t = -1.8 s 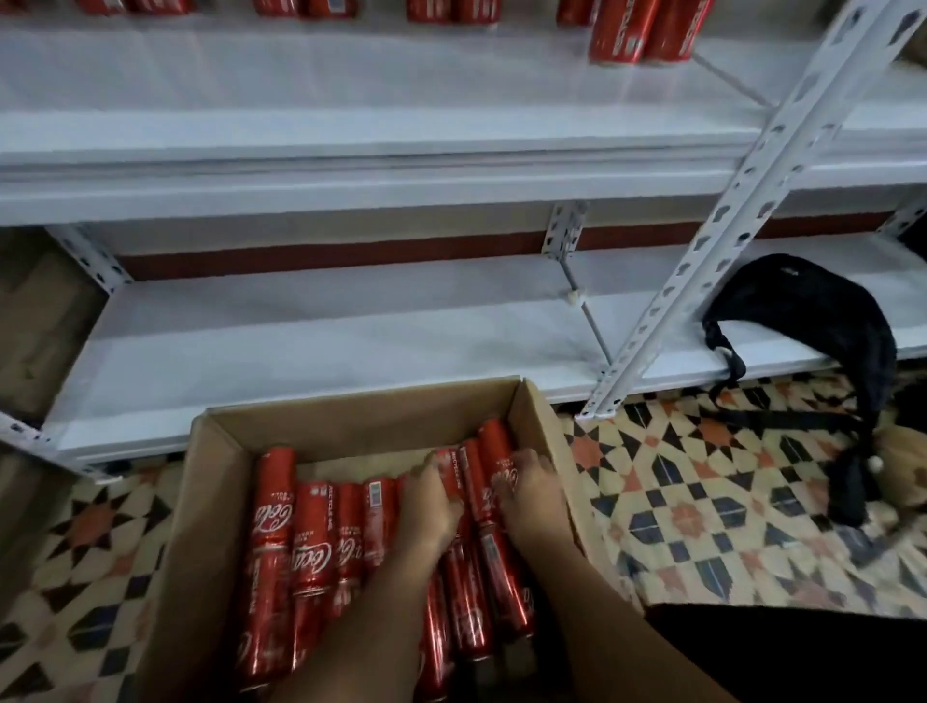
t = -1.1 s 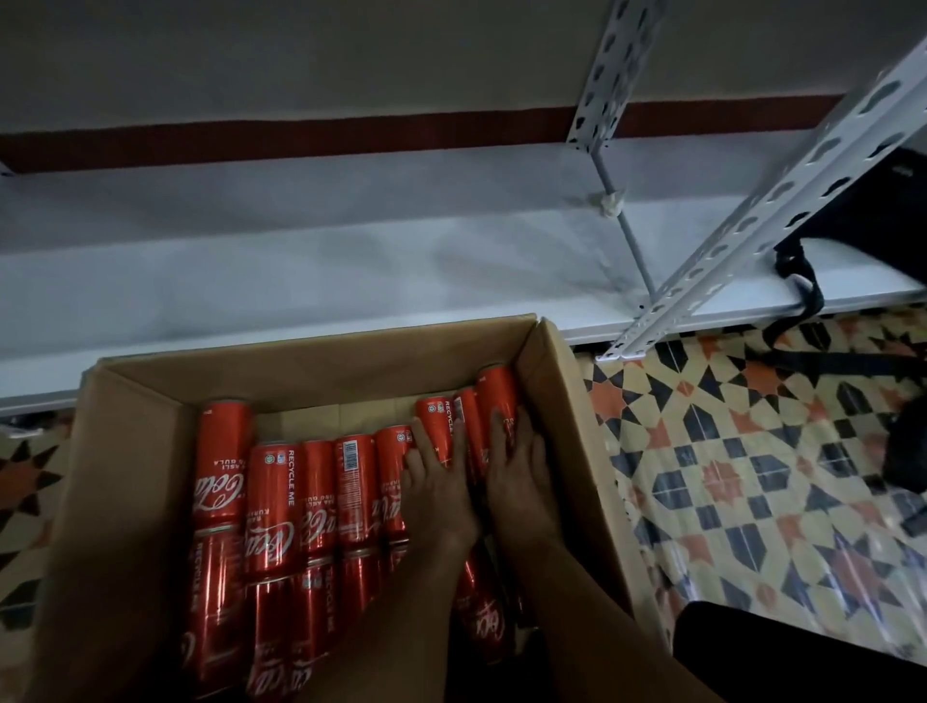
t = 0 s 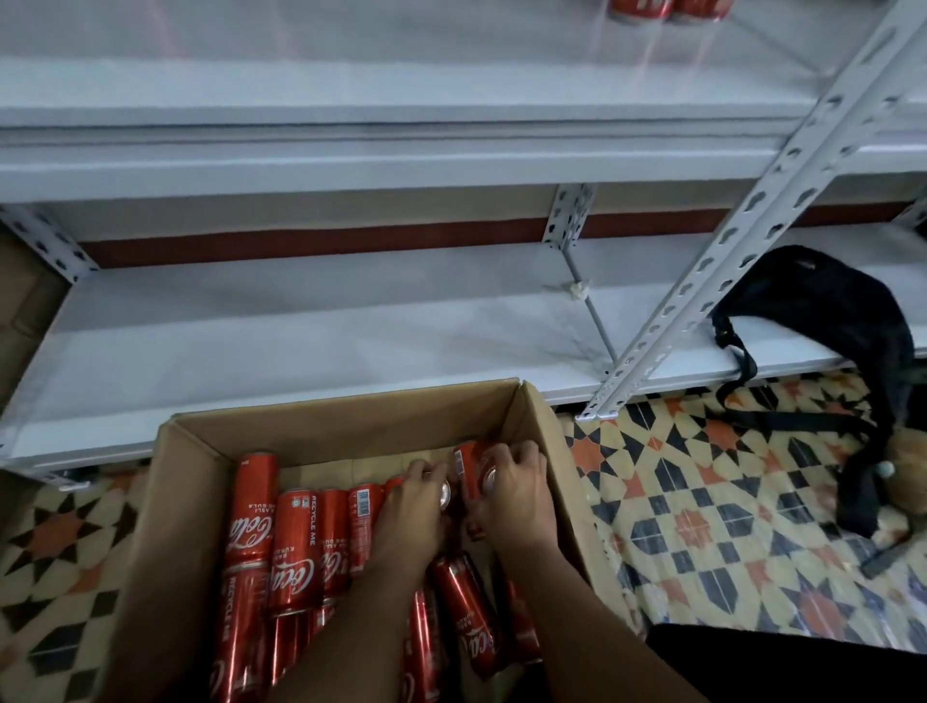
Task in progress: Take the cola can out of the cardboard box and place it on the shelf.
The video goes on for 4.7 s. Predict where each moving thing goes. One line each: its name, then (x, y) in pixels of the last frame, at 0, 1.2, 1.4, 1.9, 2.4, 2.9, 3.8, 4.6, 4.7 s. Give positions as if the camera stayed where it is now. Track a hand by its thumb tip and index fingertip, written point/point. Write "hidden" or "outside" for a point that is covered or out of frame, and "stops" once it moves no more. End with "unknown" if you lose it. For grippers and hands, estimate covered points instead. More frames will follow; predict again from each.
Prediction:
red cola can: (440, 497) (730, 16) outside outside outside outside (701, 5) outside outside
red cola can: (491, 475) (828, 66) outside (788, 1) outside outside (758, 11) outside outside
left hand: (441, 514)/(450, 460) outside outside outside outside outside outside outside outside
right hand: (475, 486)/(493, 446) outside outside outside outside outside outside outside (781, 96)/outside

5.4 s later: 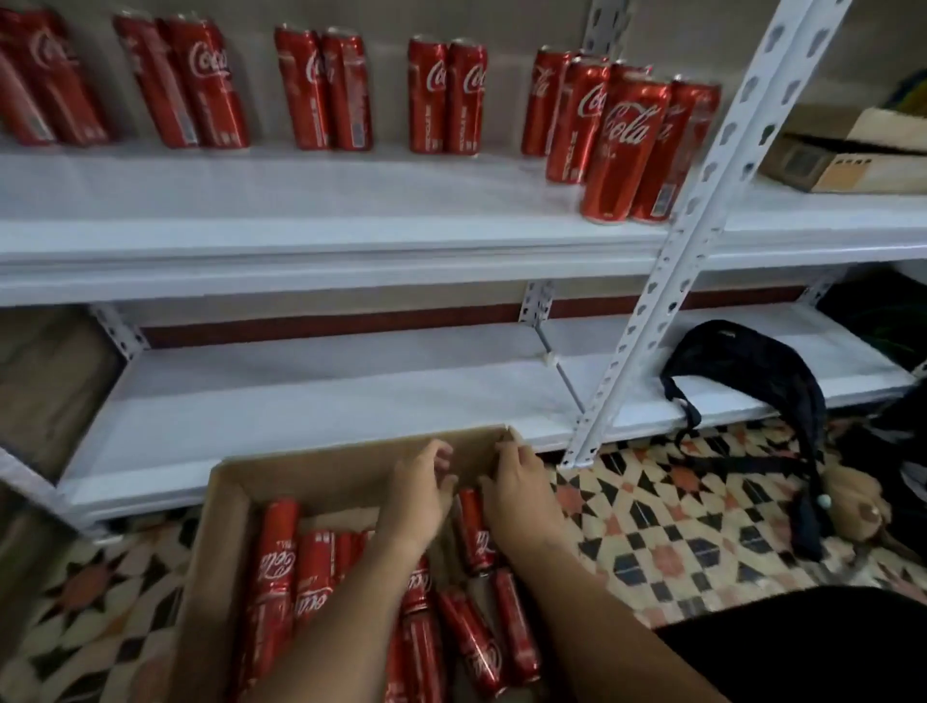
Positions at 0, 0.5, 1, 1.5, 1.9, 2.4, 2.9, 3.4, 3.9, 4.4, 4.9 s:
red cola can: hidden (413, 539) (416, 529) (424, 531) (438, 495) (456, 314) (477, 115) (454, 129) (436, 111) stops
red cola can: (475, 528) (475, 528) (464, 524) (472, 529) (489, 501) (521, 333) (548, 133) (509, 135) (483, 112) stops
left hand: (451, 481)/(454, 458) (443, 572)/(408, 511) (444, 561)/(413, 500) (451, 566)/(444, 523) (466, 509)/(438, 472) (514, 282)/(451, 261) (515, 24)/(488, 15) (476, 63)/(464, 46) (455, 89)/(430, 53) (465, 119)/(433, 83) (460, 118)/(430, 80)
right hand: (493, 474)/(499, 448) (462, 561)/(480, 539) (449, 560)/(483, 521) (458, 533)/(461, 514) (476, 523)/(482, 480) (506, 316)/(538, 278) (529, 60)/(577, 5) (499, 91)/(521, 44) (474, 86)/(507, 43) (493, 115)/(490, 100) (468, 154)/(502, 88)

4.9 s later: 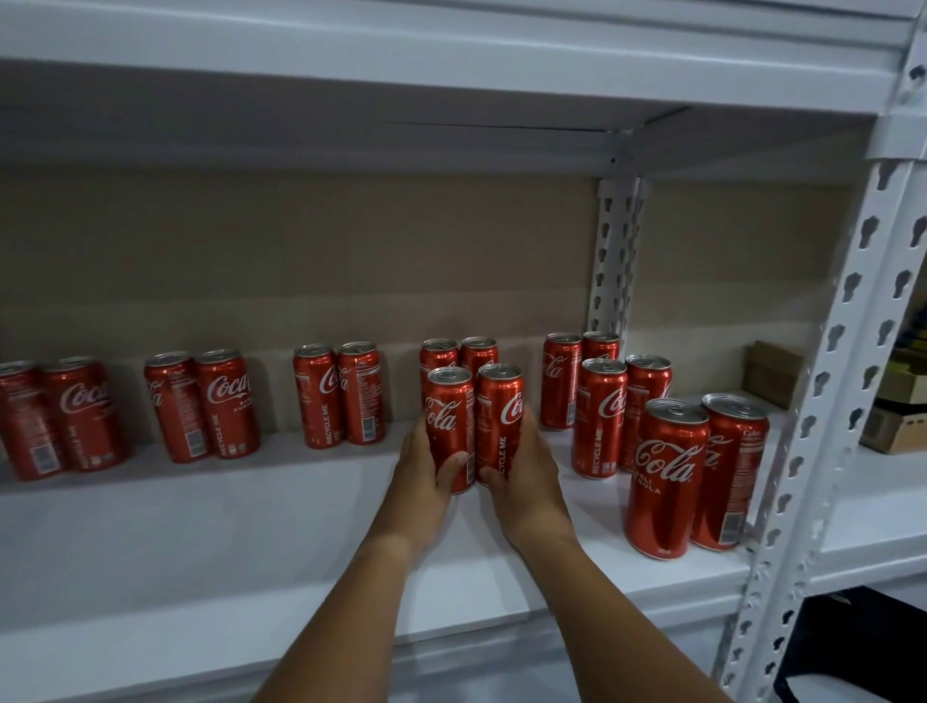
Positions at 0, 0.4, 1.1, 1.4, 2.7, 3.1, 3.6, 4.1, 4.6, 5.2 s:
red cola can: (449, 429) (452, 429) (449, 401) stops
red cola can: (498, 425) (501, 425) (500, 398) stops
red cola can: hidden hidden hidden outside outside outside outside outside outside (522, 562)
red cola can: hidden hidden hidden outside outside outside outside outside outside (606, 563)
left hand: (470, 444)/(438, 402) (474, 450)/(441, 405) (451, 697)/(445, 651) outside outside outside outside outside outside (573, 537)/(543, 455)
right hand: (482, 465)/(512, 399) (488, 454)/(521, 404) (519, 660)/(554, 564) outside outside outside outside outside outside (585, 555)/(629, 482)

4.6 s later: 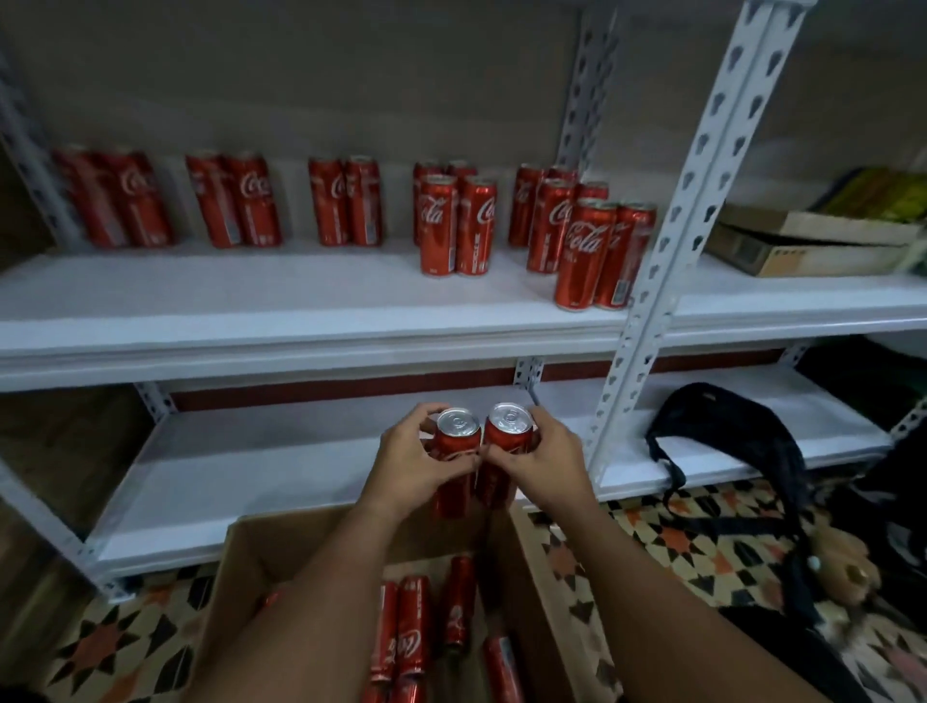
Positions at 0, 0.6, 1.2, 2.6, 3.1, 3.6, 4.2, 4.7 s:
red cola can: (455, 461) (478, 274) (454, 270) (453, 262) stops
red cola can: (503, 455) (528, 280) (499, 274) (497, 260) stops
red cola can: (458, 602) (458, 602) (458, 602) (458, 602) (458, 602) (458, 602) (458, 602) (469, 579)
red cola can: (503, 670) (503, 670) (503, 670) (503, 670) (503, 670) (503, 670) (496, 652) (493, 643)
left hand: (482, 463)/(461, 415) (506, 240)/(495, 198) (475, 179)/(476, 208) (477, 186)/(476, 200) (477, 254)/(422, 237) (463, 428)/(459, 408) (457, 627)/(452, 600) (482, 630)/(454, 610)
right hand: (482, 453)/(506, 425) (510, 240)/(544, 217) (487, 238)/(505, 205) (476, 229)/(508, 194) (475, 293)/(545, 230) (484, 429)/(513, 374) (490, 640)/(495, 623) (483, 670)/(492, 659)

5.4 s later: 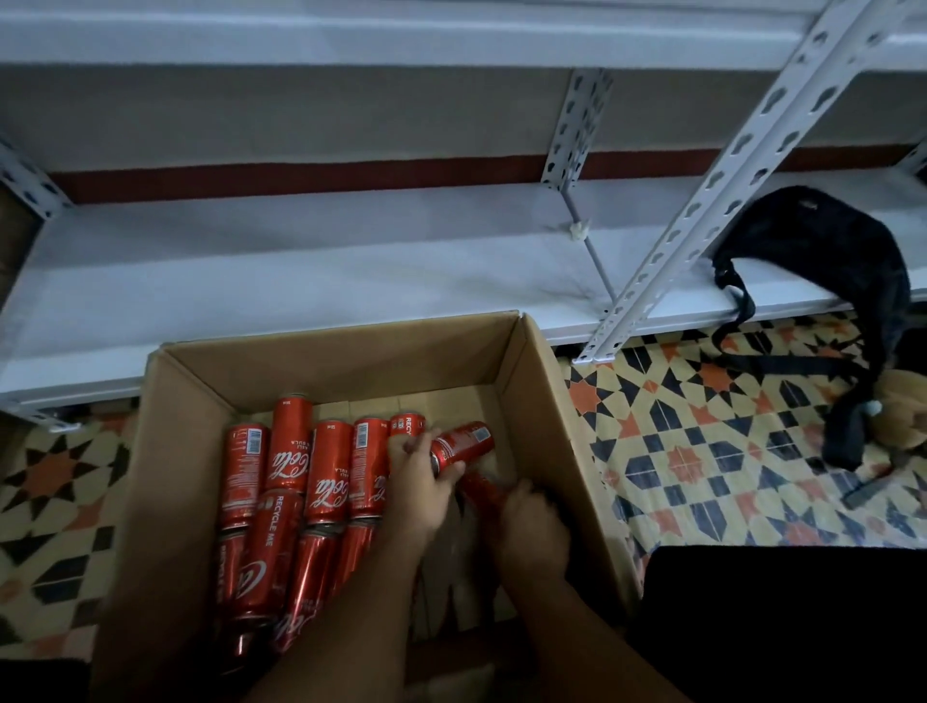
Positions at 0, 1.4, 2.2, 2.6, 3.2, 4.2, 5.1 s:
red cola can: (461, 446) outside outside outside outside outside outside
red cola can: (484, 496) outside outside outside outside outside outside
left hand: (463, 463)/(442, 428) outside outside outside outside outside (268, 312)/(254, 259)
right hand: (491, 514)/(513, 487) outside outside outside outside outside (359, 278)/(375, 214)

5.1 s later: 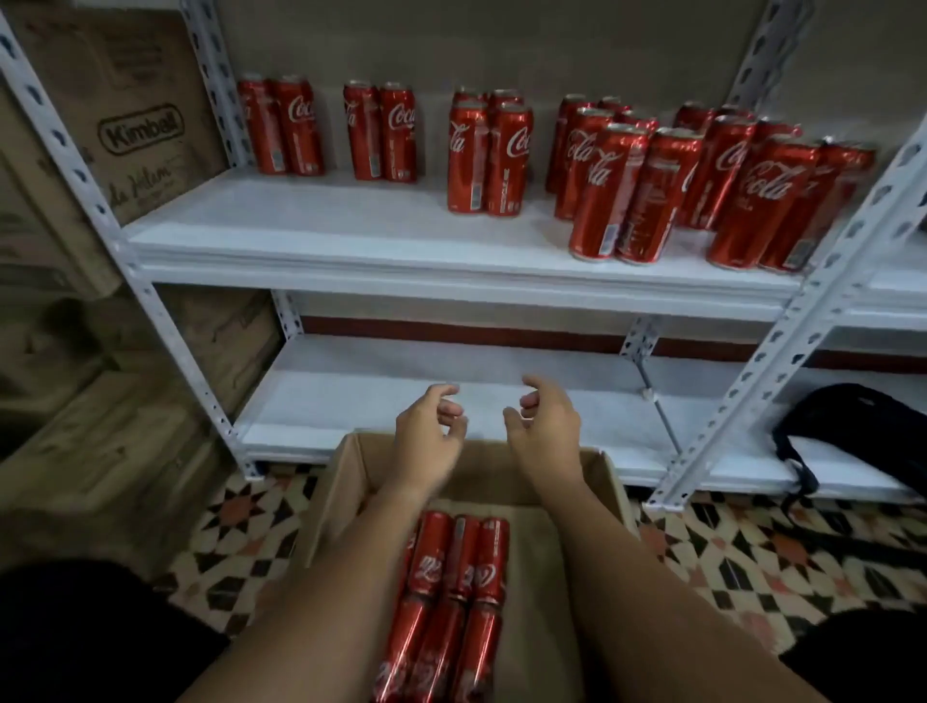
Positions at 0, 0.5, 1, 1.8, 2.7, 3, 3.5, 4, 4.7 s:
red cola can: (462, 557) (462, 557) (473, 535) (480, 535) (479, 345) (472, 247) (466, 153) (463, 141) (468, 132)
red cola can: (491, 560) (491, 560) (500, 537) (511, 534) (540, 356) (545, 243) (534, 149) (519, 137) (515, 131)
left hand: (458, 418)/(456, 389) (462, 579)/(458, 552) (485, 588)/(457, 565) (494, 558)/(488, 528) (508, 341)/(484, 305) (512, 230)/(479, 204) (507, 144)/(476, 123) (508, 133)/(462, 120) (512, 140)/(456, 126)
right hand: (513, 407)/(525, 375) (493, 568)/(506, 559) (484, 590)/(510, 581) (495, 558)/(518, 533) (513, 356)/(537, 339) (508, 237)/(548, 221) (491, 148)/(540, 150) (485, 143)/(532, 139) (486, 166)/(541, 134)

